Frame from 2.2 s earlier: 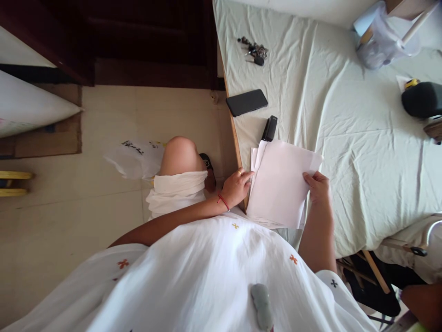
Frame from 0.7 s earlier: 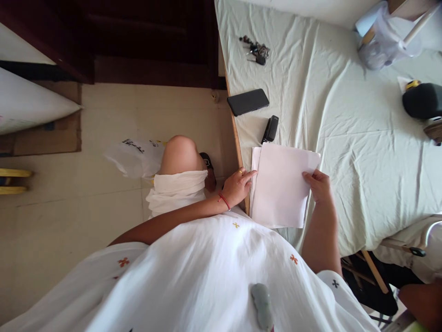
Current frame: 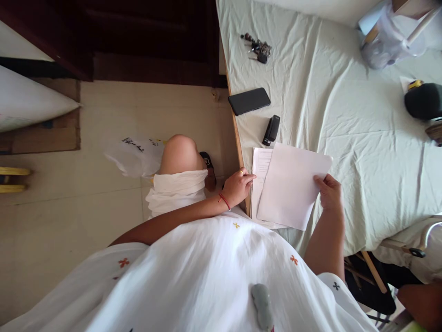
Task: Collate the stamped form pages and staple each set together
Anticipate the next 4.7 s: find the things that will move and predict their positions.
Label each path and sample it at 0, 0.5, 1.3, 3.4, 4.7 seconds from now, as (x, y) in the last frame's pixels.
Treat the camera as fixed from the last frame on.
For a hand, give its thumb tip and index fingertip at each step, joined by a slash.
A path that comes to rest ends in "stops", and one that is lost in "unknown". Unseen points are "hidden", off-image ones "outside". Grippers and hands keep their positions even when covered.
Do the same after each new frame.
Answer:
stack of stamped form pages: (280, 186) (281, 188) (279, 187) (279, 145) (295, 169)
left hand: (250, 182)/(256, 179) (250, 182)/(257, 179) (250, 178)/(252, 170) (269, 158)/(265, 152) (263, 155)/(254, 158)
right hand: (314, 177)/(314, 177) (301, 173)/(301, 173) (297, 170)/(298, 172) (321, 190)/(302, 174) (308, 193)/(313, 186)

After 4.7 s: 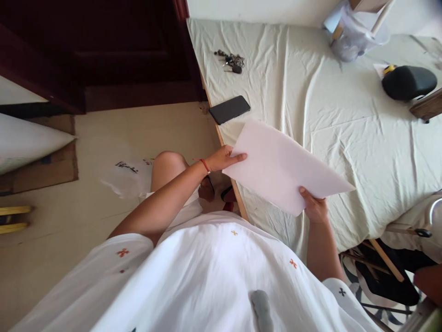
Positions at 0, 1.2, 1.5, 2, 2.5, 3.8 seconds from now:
stack of stamped form pages: (282, 168) (273, 188) (280, 194) (277, 181) (273, 181) (269, 175)
left hand: (247, 159)/(241, 163) (249, 177)/(241, 181) (259, 182)/(252, 184) (255, 167)/(259, 169) (250, 162)/(251, 171) (238, 186)/(232, 194)
right hand: (299, 189)/(304, 181) (309, 190)/(314, 175) (301, 183)/(298, 185) (300, 170)/(296, 173) (297, 168)/(294, 171) (292, 169)/(290, 171)

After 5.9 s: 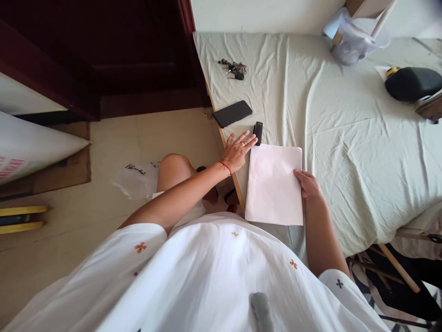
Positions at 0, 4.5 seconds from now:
stack of stamped form pages: (275, 184) (264, 188)
left hand: (243, 150)/(259, 140) (247, 165)/(246, 164)

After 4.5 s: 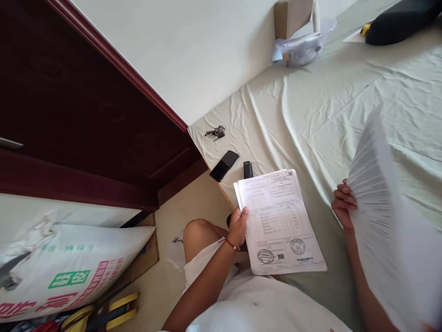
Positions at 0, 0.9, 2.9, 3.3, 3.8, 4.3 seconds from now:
stack of stamped form pages: (280, 223) (285, 228) (267, 221) (263, 218) (276, 217) (276, 219)
white printed sheets with blank backs: hidden (405, 201) hidden (294, 217) hidden hidden
left hand: (248, 206)/(252, 202) (255, 211)/(254, 207) (251, 210)/(248, 198) (247, 203)/(246, 196) (251, 202)/(249, 194) (247, 202)/(250, 196)

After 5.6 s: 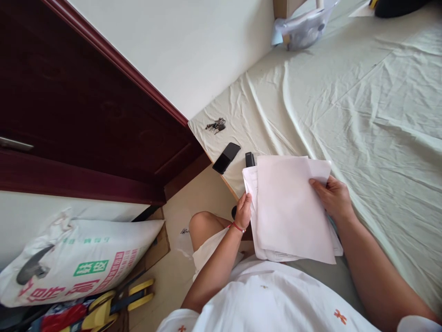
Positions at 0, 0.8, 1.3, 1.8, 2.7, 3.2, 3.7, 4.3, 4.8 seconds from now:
stack of stamped form pages: (269, 214) (266, 212) (282, 208) (283, 208) (270, 213) stops
white printed sheets with blank backs: (293, 207) (300, 203) (323, 207) (353, 211) (301, 200) (297, 205) (299, 212) (296, 212) (293, 212)
right hand: (310, 181)/(309, 178) (318, 177)/(319, 178) unknown

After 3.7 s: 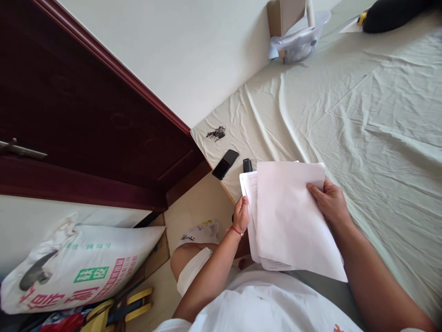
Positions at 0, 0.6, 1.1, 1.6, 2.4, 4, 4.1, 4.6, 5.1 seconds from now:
stack of stamped form pages: (266, 219) (265, 219) (267, 219) (267, 217) (267, 218) (276, 214) (271, 215) (279, 215) (278, 216)
white printed sheets with blank backs: (296, 217) (292, 217) (289, 217) (287, 216) (290, 218) (325, 216) (306, 218) hidden hidden
right hand: (307, 186)/(306, 181) (304, 185)/(303, 181) (301, 185)/(300, 182) (300, 186)/(299, 183) (302, 187)/(301, 183) (319, 178)/(317, 180) (310, 181)/(311, 186) (293, 184)/(304, 193) (291, 185)/(303, 194)

